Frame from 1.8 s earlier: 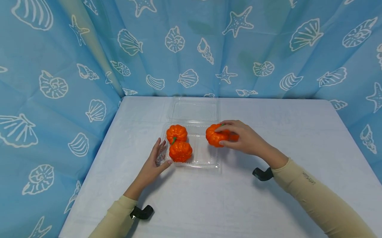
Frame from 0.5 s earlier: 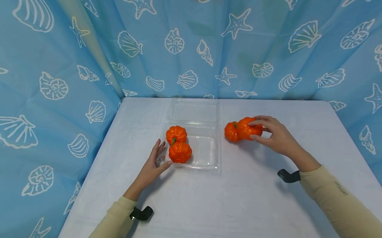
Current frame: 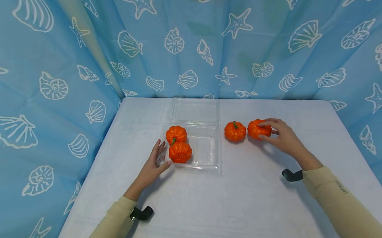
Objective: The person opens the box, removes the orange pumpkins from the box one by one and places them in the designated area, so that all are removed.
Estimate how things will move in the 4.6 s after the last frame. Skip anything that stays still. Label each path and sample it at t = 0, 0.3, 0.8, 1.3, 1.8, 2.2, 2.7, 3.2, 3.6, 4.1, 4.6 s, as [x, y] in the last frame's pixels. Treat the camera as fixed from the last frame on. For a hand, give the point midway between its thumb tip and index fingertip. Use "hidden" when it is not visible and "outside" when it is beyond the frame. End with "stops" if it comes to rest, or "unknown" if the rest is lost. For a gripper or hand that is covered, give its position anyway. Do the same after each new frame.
right hand: [259, 131] [255, 133] [256, 133] [257, 134] [257, 134] [257, 132] [250, 129] [236, 128] [222, 128] [206, 128] [195, 130]

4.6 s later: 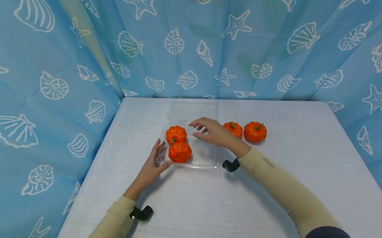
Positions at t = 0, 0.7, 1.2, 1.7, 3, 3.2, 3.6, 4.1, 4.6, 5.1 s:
small orange pumpkin: [180, 152] [180, 152] [180, 152] [185, 152] [198, 147] [198, 149] [199, 151] [197, 146] stops
right hand: [194, 130] [184, 141] [183, 147] [189, 146] [200, 143] [200, 144] [200, 147] [200, 144] stops

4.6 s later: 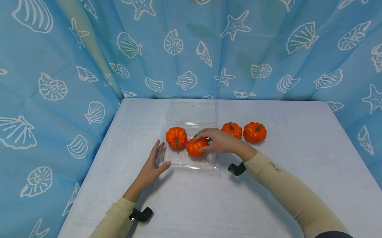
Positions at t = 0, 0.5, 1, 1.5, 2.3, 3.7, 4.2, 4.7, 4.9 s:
small orange pumpkin: [198, 147] [198, 145] [203, 141] [212, 139] [233, 145] stops
right hand: [200, 146] [201, 145] [206, 142] [216, 142] [237, 148] [236, 150] [237, 149] [233, 143] [230, 140]

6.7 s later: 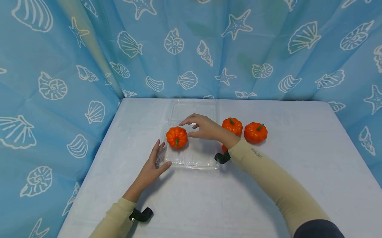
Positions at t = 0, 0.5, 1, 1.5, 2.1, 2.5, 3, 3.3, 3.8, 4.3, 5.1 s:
small orange pumpkin: [177, 138] [176, 138] [176, 142] [188, 150] [193, 152] [191, 154] [191, 152] [192, 152] [194, 150] [201, 146] [213, 142]
right hand: [187, 129] [180, 136] [179, 140] [189, 146] [197, 151] [197, 153] [196, 153] [196, 152] [200, 150] [205, 147] [217, 142]

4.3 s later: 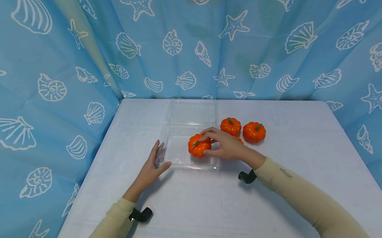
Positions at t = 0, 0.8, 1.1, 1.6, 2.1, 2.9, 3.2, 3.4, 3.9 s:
small orange pumpkin: [199, 145] [211, 142] [217, 140] [230, 140] [246, 141] [256, 149] stops
right hand: [204, 147] [216, 142] [222, 141] [235, 140] [251, 141] [260, 149] [259, 147] stops

